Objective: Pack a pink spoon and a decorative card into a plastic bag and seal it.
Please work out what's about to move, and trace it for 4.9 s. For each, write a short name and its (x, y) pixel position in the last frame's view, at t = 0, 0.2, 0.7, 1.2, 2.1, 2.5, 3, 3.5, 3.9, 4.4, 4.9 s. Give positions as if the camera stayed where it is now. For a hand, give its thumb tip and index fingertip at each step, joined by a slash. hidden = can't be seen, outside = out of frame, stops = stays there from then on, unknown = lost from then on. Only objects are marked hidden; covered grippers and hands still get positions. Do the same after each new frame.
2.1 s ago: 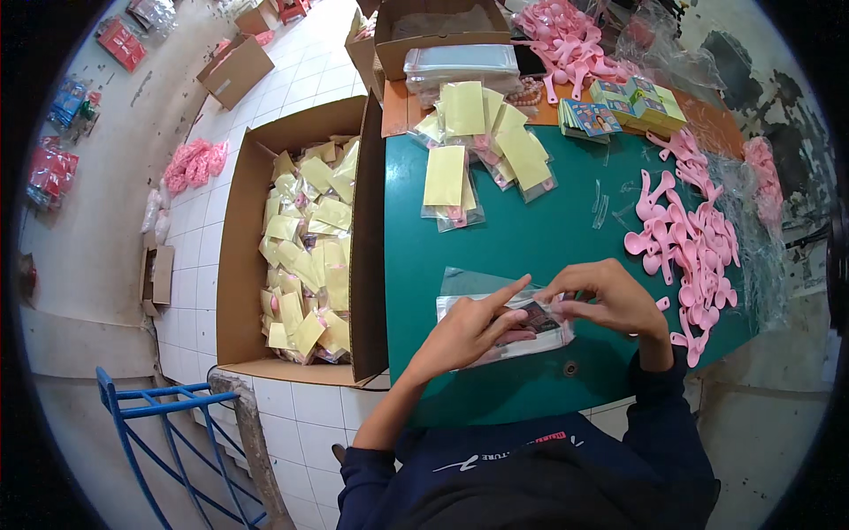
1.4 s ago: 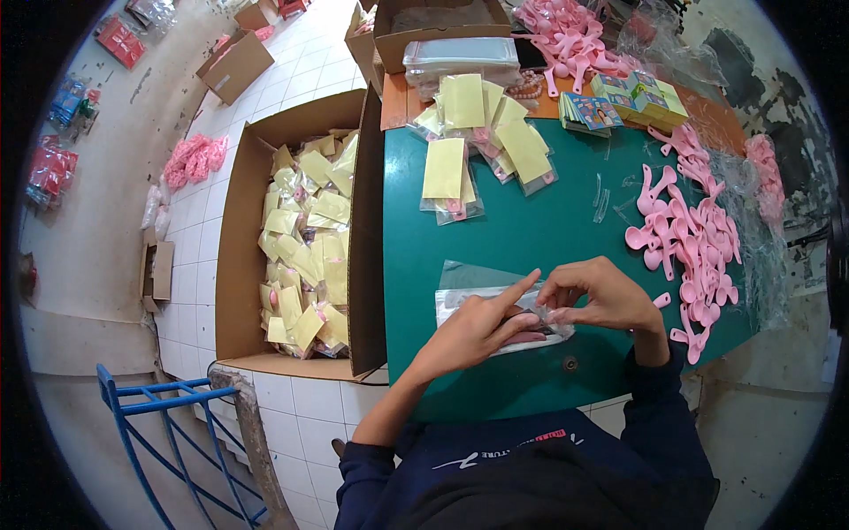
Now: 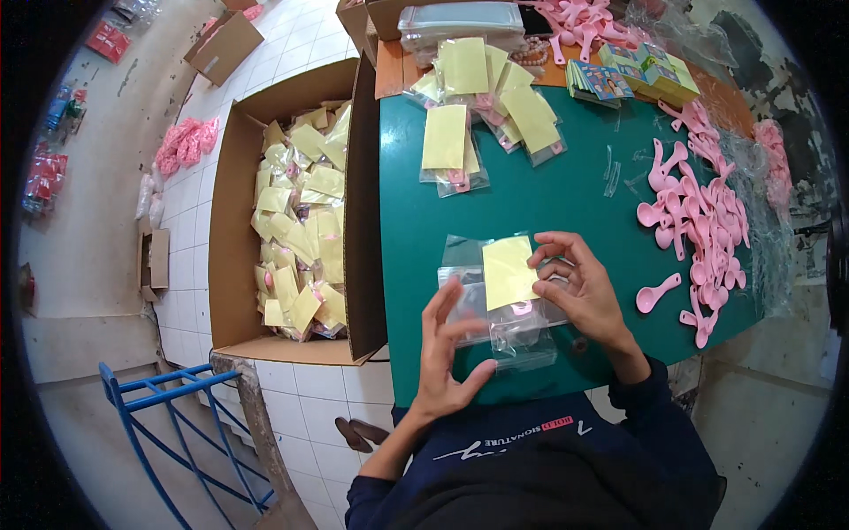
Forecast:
clear plastic bag with pink spoon: (515, 299) (503, 279) (504, 275) (501, 292) (501, 293) (502, 291) (506, 293) (510, 302) (507, 290) (501, 292) (501, 297)
picture card with yellow back: (509, 272) (501, 265) (500, 264) (500, 281) (499, 281) (500, 283) (501, 276) (505, 287) (506, 291) (499, 293) (500, 300)
left hand: (492, 353)/(479, 316) (488, 350)/(472, 311) (493, 360)/(481, 323) (499, 348)/(489, 308) (492, 358)/(480, 311) (501, 341)/(492, 294) (497, 331)/(515, 322) (498, 352)/(501, 337) (503, 349)/(495, 344) (491, 341)/(474, 328) (488, 347)/(474, 339)
right hand: (535, 286)/(536, 238) (538, 302)/(533, 275) (529, 349)/(529, 337) (520, 366)/(524, 350) (518, 368)/(519, 353) (513, 375)/(513, 359) (720, 197)/(721, 175) (536, 343)/(538, 330) (536, 330)/(540, 326) (532, 322)/(537, 315) (531, 330)/(528, 304)

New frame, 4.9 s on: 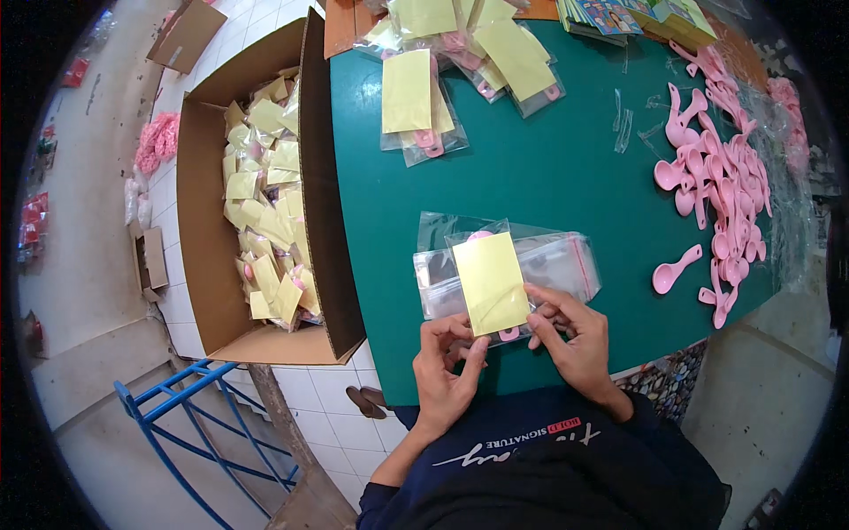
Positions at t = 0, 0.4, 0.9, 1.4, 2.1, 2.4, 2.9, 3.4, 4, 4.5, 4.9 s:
clear plastic bag with pink spoon: (492, 285) (491, 288) (476, 55) stops
picture card with yellow back: (492, 284) (491, 287) (476, 52) stops
clear plastic bag: hidden hidden (534, 278) (529, 278) (509, 291) (511, 287) (502, 294) (498, 281) (517, 303) (518, 310) (519, 290)
pink plastic spoon: (677, 269) (677, 269) (675, 272) (627, 262) (585, 270) (557, 266) (497, 306) (486, 304) (491, 320) (513, 329) (504, 307)
picture card with yellow back: hidden hidden hidden hidden hidden outside (605, 20) (565, 178) (549, 335) (547, 323) (536, 291)
left hand: (481, 336)/(464, 328) (479, 339)/(469, 307) (525, 252)/(514, 223) (518, 262)/(512, 249) (516, 287)/(513, 239) (529, 271)/(537, 253) (462, 298)/(507, 281) (473, 230)/(510, 227) (516, 271)/(528, 249) (531, 282)/(528, 201) (524, 255)/(472, 145)
right hand: (531, 316)/(527, 285) (533, 318)/(526, 292) (695, 273)/(692, 244) (659, 266)/(650, 251) (634, 250)/(653, 212) (590, 251)/(599, 218) (620, 20)/(631, 29) (618, 141)/(622, 118) (594, 281)/(611, 267) (569, 296)/(563, 263) (556, 248)/(560, 236)

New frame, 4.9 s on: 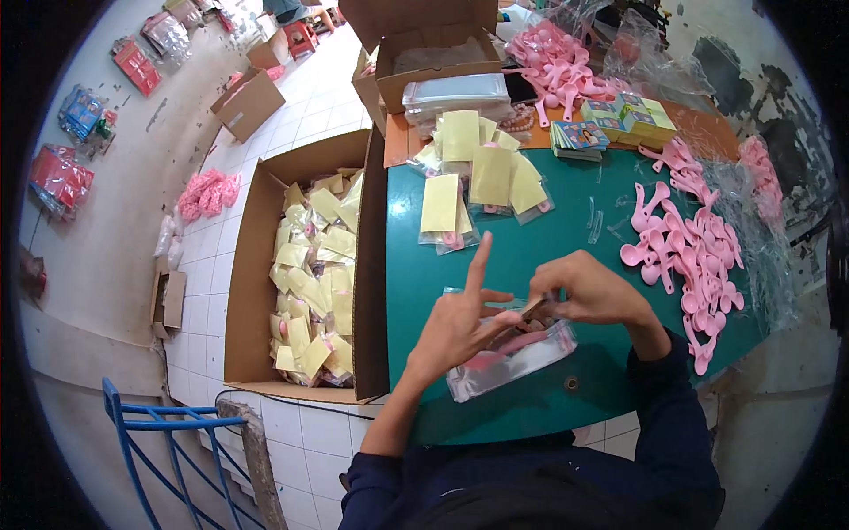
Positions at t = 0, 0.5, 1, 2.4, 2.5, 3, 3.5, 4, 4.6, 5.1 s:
clear plastic bag: (515, 337) (526, 282) (494, 317) (491, 333) (497, 340) (499, 341) (499, 345) (519, 199) stops
pink plastic spoon: (504, 350) (516, 299) hidden (506, 350) (511, 361) (522, 374) (522, 381) hidden hidden hidden
picture card with yellow back: (524, 322) (515, 274) (490, 302) (484, 316) (493, 322) (498, 336) (499, 342) (519, 195) stops
pink plastic spoon: hidden hidden hidden hidden hidden hidden hidden hidden (629, 285) (589, 299)
left hand: (519, 310)/(486, 236) (480, 305)/(467, 244) (484, 374)/(459, 333) (482, 378)/(496, 366) (481, 385)/(498, 375) (485, 399)/(482, 391) (484, 390)/(477, 378) (501, 286)/(487, 257) (507, 334)/(506, 322) (512, 328)/(505, 303)
right hand: (541, 305)/(544, 298) (556, 270)/(564, 265) (528, 373)/(515, 349) (566, 349)/(565, 317) (525, 380)/(521, 358) (529, 386)/(530, 377) (531, 372)/(534, 365) (610, 251)/(602, 225) (622, 297)/(620, 274) (609, 297)/(608, 270)

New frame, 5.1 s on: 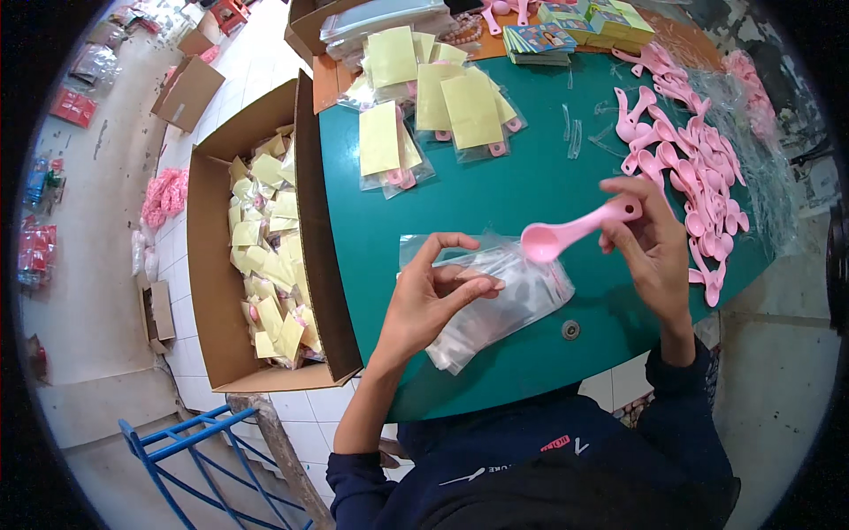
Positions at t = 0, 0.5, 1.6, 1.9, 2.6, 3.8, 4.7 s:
clear plastic bag: (488, 294) (486, 296) (472, 292) (473, 284) (442, 270) (498, 265) (470, 306)
pink plastic spoon: (578, 229) (566, 236) (536, 214) (520, 235) (437, 289) (501, 273) (490, 327)
picture card with yellow back: hidden hidden hidden (521, 33) (545, 43) (505, 247) (453, 288)
left hand: (486, 276)/(473, 245) (491, 279)/(483, 243) (481, 260)/(483, 233) (483, 252)/(486, 222) (398, 251)/(446, 251) (507, 242)/(493, 195) (469, 330)/(431, 282)
right hand: (603, 224)/(598, 191) (590, 220)/(620, 175) (566, 193)/(591, 137) (541, 211)/(546, 160) (548, 36)/(570, 44) (531, 246)/(517, 226) (525, 352)/(491, 321)

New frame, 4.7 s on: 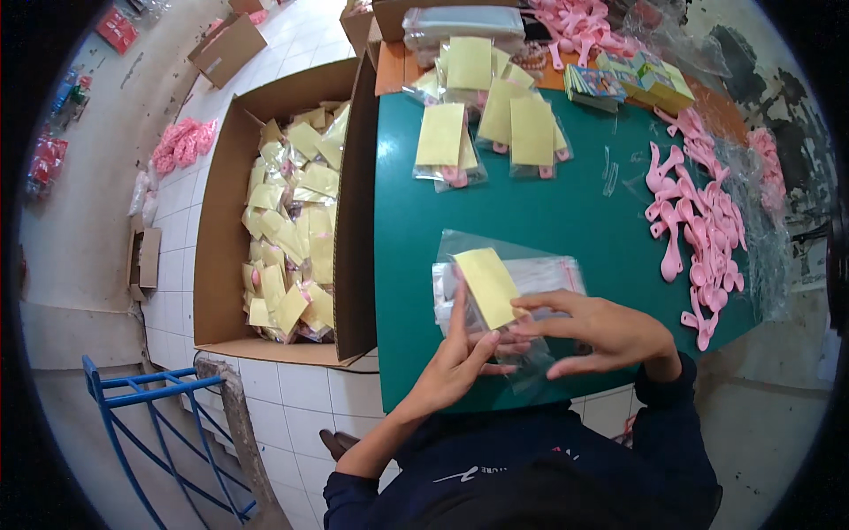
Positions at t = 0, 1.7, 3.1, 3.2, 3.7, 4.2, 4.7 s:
clear plastic bag: (499, 307) (482, 325) (495, 329) (496, 329) (494, 331) (494, 113) hidden
pink plastic spoon: (511, 331) (500, 351) (511, 368) (513, 368) (513, 371) (506, 146) hidden
picture card with yellow back: (490, 286) (480, 312) (494, 324) (495, 324) (493, 327) (494, 106) hidden
bunch of yellow card packets: (486, 111) (486, 111) (486, 111) (486, 111) (486, 111) (489, 104) (469, 93)
left hand: (493, 331)/(461, 279) (474, 384)/(448, 343) (478, 382)/(471, 374) (477, 378)/(467, 366) (471, 380)/(470, 355) (476, 158)/(437, 110) (442, 73)/(435, 66)
right hand: (548, 356)/(523, 322) (705, 209)/(691, 207) (526, 363)/(530, 363) (525, 361)/(532, 360) (526, 362)/(524, 339) (529, 149)/(559, 105) (468, 92)/(509, 61)

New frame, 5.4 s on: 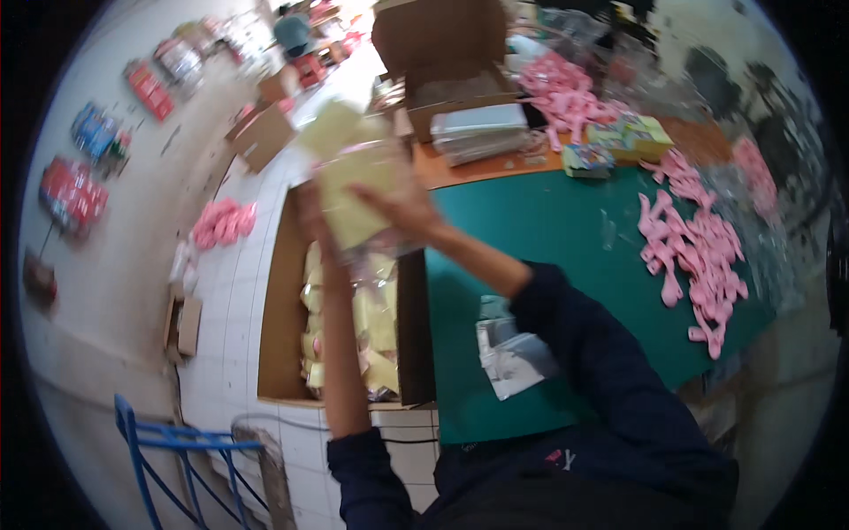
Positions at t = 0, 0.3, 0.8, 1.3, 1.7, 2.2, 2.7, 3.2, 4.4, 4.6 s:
bunch of yellow card packets: (358, 183) (358, 286) stops
pile of pink spoons: (694, 245) (694, 245) (689, 243) (659, 209) stops
clear plastic bag: hidden hidden (525, 355) (537, 353) (535, 347) (531, 342) (525, 337) (520, 324) (543, 279) (539, 281)
pink plastic spoon: (670, 281) (670, 281) (670, 281) (670, 281) (670, 281) (583, 231) (579, 269) (572, 255) (542, 289) (536, 293)
picture card with yellow back: hidden hidden (589, 155) (589, 155) (589, 155) (589, 155) (589, 155) (589, 155) (595, 157) (577, 194)
left hand: (312, 176)/(336, 161) (251, 258)/(255, 269) (342, 321)/(337, 306) (548, 324)/(544, 298) (542, 326)/(544, 308) (542, 310)/(534, 298) (534, 302)/(526, 289) (533, 295)/(526, 278) (521, 245)/(541, 249) (523, 245)/(540, 250)
right hand: (351, 187)/(371, 147) (348, 193)/(371, 162) (706, 293)/(726, 270) (635, 228)/(645, 206) (695, 205)/(687, 191) (589, 233)/(594, 225) (594, 254)/(591, 247) (587, 227)/(593, 214) (603, 138)/(609, 133) (598, 165)/(598, 152)

